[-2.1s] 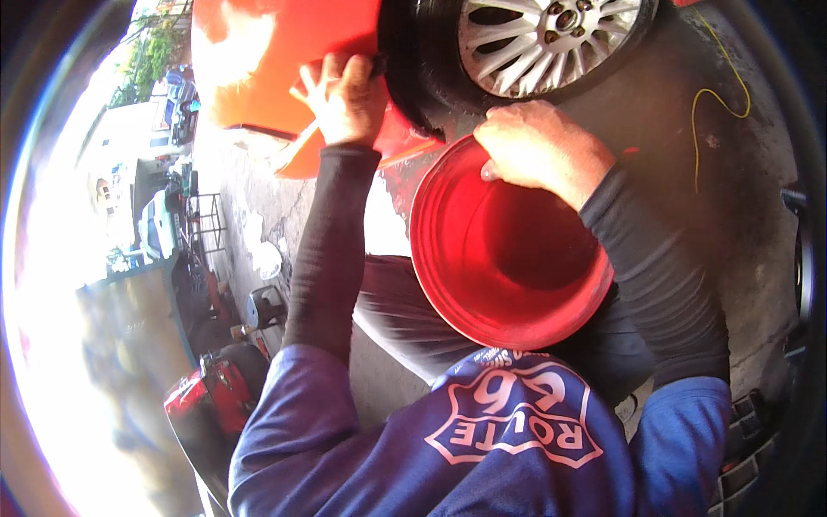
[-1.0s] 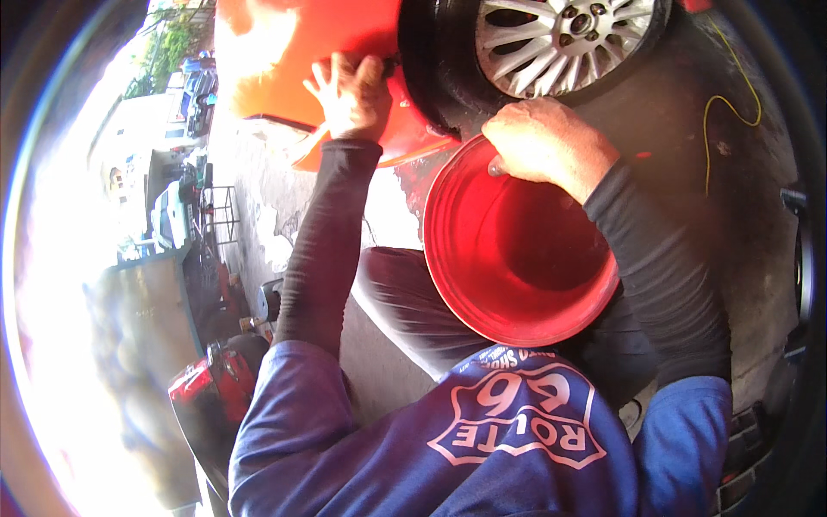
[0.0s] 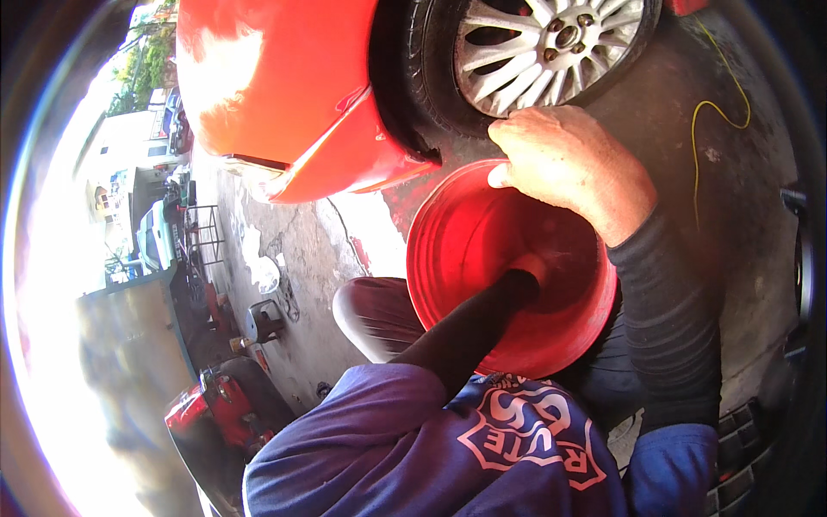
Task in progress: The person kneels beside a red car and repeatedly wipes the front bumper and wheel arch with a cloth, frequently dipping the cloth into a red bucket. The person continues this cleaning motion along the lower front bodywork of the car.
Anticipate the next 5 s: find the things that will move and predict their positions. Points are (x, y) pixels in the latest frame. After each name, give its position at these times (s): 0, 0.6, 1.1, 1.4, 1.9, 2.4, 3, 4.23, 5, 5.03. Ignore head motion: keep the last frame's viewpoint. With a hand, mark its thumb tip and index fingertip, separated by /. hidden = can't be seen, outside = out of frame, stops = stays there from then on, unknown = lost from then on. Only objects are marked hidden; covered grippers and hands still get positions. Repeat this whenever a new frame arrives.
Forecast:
dark sanding cloth pad: (428, 172) (366, 133) (374, 127) (377, 127) (364, 98) (361, 110) (378, 137) (356, 95) (349, 114) (360, 126)
left hand: (545, 270)/(543, 261) (374, 145)/(370, 130) (383, 132)/(374, 131) (375, 135)/(371, 133) (373, 112)/(356, 114) (372, 121)/(368, 119) (387, 130)/(375, 132) (359, 120)/(353, 131) (362, 129)/(356, 134) (361, 129)/(357, 133)
right hand: (502, 171)/(519, 150) (484, 171)/(502, 151) (488, 175)/(504, 152) (487, 177)/(503, 157) (486, 184)/(506, 166) (485, 184)/(502, 162) (490, 180)/(507, 157) (498, 189)/(512, 166) (488, 191)/(504, 166) (488, 189)/(505, 166)

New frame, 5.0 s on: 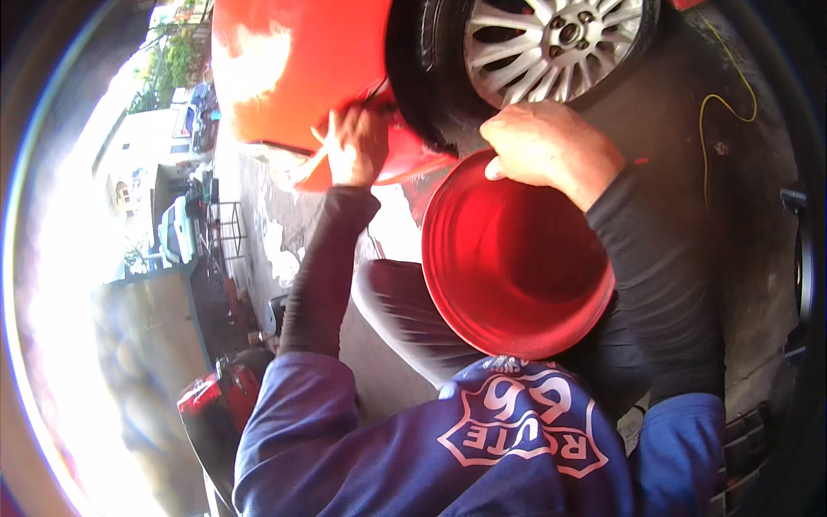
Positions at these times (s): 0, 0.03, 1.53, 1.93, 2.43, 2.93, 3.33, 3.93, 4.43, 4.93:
dark sanding cloth pad: (372, 103) (382, 114) (387, 120) (393, 121) (416, 142) (466, 175) (478, 168) (547, 258) (432, 110) (423, 127)
left hand: (384, 117)/(378, 122) (383, 117)/(379, 121) (390, 115)/(386, 114) (397, 118)/(393, 119) (424, 150)/(415, 153) (464, 175)/(466, 174) (464, 177)/(461, 162) (484, 177)/(483, 164) (478, 159)/(487, 161) (494, 175)/(490, 177)
right hand: (497, 170)/(512, 148) (497, 168)/(513, 148) (490, 168)/(505, 147) (493, 170)/(509, 150) (487, 168)/(507, 149) (471, 205)/(470, 166) (483, 184)/(493, 170) (543, 244)/(546, 239) (422, 109)/(436, 107) (422, 125)/(422, 130)

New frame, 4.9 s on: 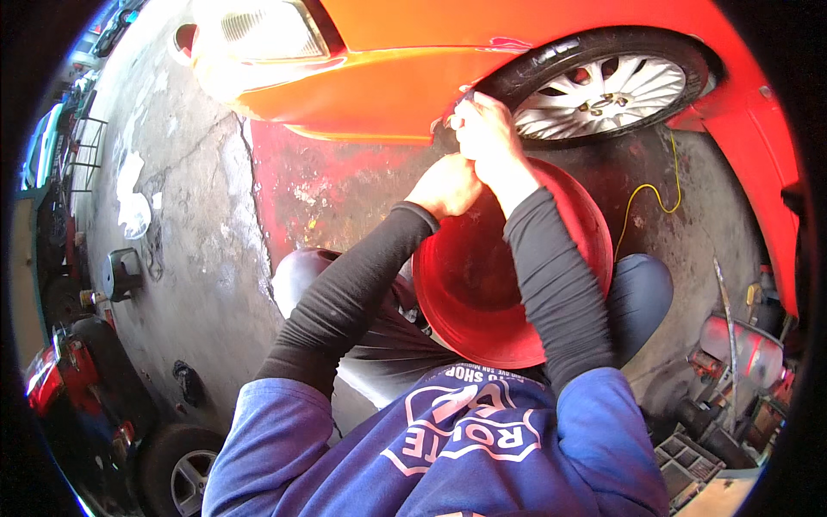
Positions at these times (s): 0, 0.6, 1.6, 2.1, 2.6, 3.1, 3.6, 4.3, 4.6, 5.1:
red plastic bucket: (509, 264) (511, 260) (503, 268) (511, 261) (506, 263) (505, 261) (496, 261) (479, 259) (489, 259) (494, 259)
dark sanding cloth pad: (468, 103) (472, 98) (512, 165) (509, 147) (506, 128) (521, 109) (456, 124) (394, 114) (432, 103) (493, 62)
left hand: (491, 181)/(475, 180) (487, 171)/(476, 170) (494, 163)/(485, 164) (497, 161)/(489, 164) (493, 159)/(488, 162) (492, 161)/(483, 165) (445, 183)/(435, 180) (421, 200)/(421, 173) (440, 187)/(433, 164) (450, 170)/(443, 162)
right hand: (466, 100)/(466, 105) (469, 89)/(475, 98) (518, 178)/(513, 182) (488, 253)/(489, 248) (503, 138)/(512, 135) (517, 106)/(519, 92) (458, 126)/(476, 88) (397, 115)/(436, 81) (439, 100)/(443, 95) (485, 54)/(478, 63)

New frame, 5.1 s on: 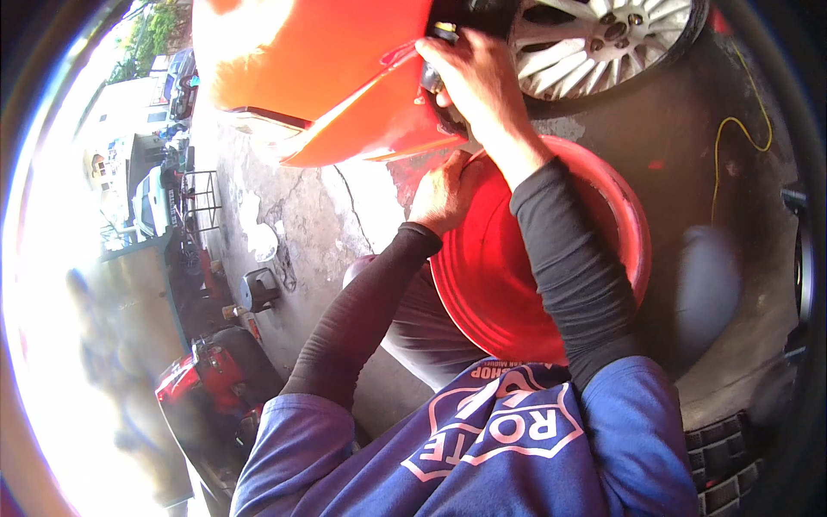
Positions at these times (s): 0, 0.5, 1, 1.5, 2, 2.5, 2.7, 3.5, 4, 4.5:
red plastic bucket: (538, 251) (543, 248) (550, 249) stops
dark sanding cloth pad: (439, 58) (444, 88) (477, 103) (463, 54) (448, 82) (460, 48) (450, 82) (469, 51) (446, 76) (459, 79)
left hand: (475, 167)/(472, 159) (485, 166)/(478, 159) (492, 162)/(481, 164) (502, 162)/(493, 163) (505, 165)/(497, 162) stops
right hand: (420, 59)/(430, 66) (430, 84)/(433, 94) (468, 95)/(473, 81) (432, 76)/(450, 63) (418, 87)/(445, 59) (423, 78)/(454, 52) (432, 90)/(448, 78) (444, 54)/(466, 52) (417, 68)/(443, 62) (436, 78)/(459, 76)

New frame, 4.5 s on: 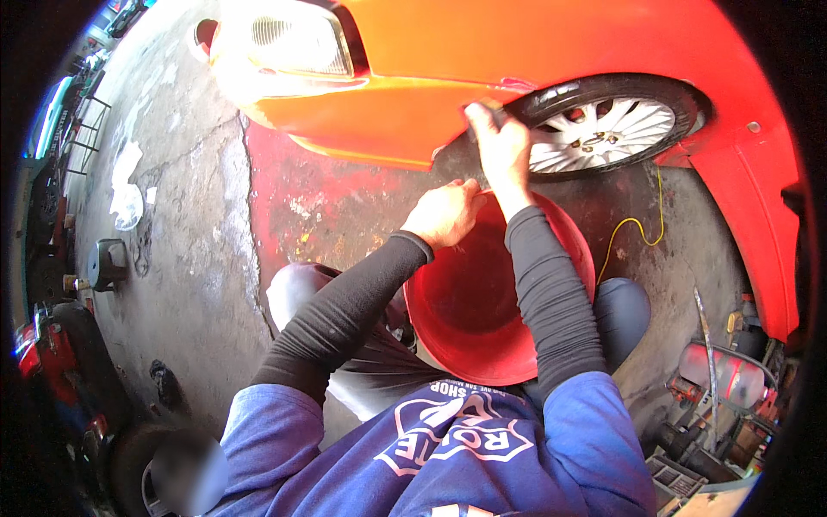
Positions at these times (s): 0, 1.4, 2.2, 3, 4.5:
dark sanding cloth pad: (485, 119) (513, 99) (465, 138) (519, 99) (520, 106)
right hand: (473, 108)/(479, 116) (490, 94)/(508, 110) (451, 139)/(472, 142) (494, 89)/(502, 102) (499, 94)/(513, 109)

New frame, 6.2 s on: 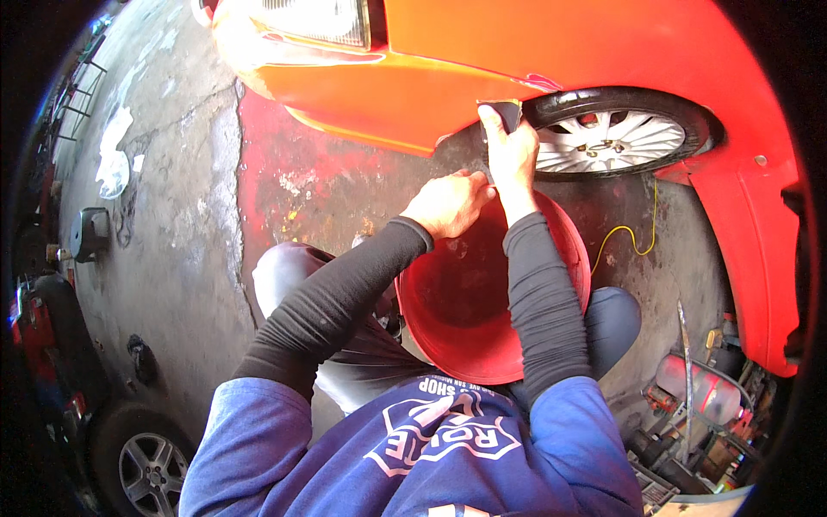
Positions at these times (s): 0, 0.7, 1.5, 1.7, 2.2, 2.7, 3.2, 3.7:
dark sanding cloth pad: (500, 116) (547, 98) (518, 98) (479, 121) (465, 105) (484, 94) (526, 103) (505, 93)
left hand: (487, 192)/(472, 192) (485, 198)/(473, 196) (484, 195)/(475, 187) (487, 196)/(478, 187) (481, 203)/(479, 192) (478, 202)/(478, 193) (485, 193)/(474, 186) (474, 209)/(478, 191)
right hand: (493, 99)/(497, 108) (495, 103)/(505, 106) (497, 95)/(508, 100) (473, 116)/(489, 128) (466, 87)/(465, 120) (488, 72)/(477, 96) (500, 92)/(493, 114) (469, 67)/(458, 96)

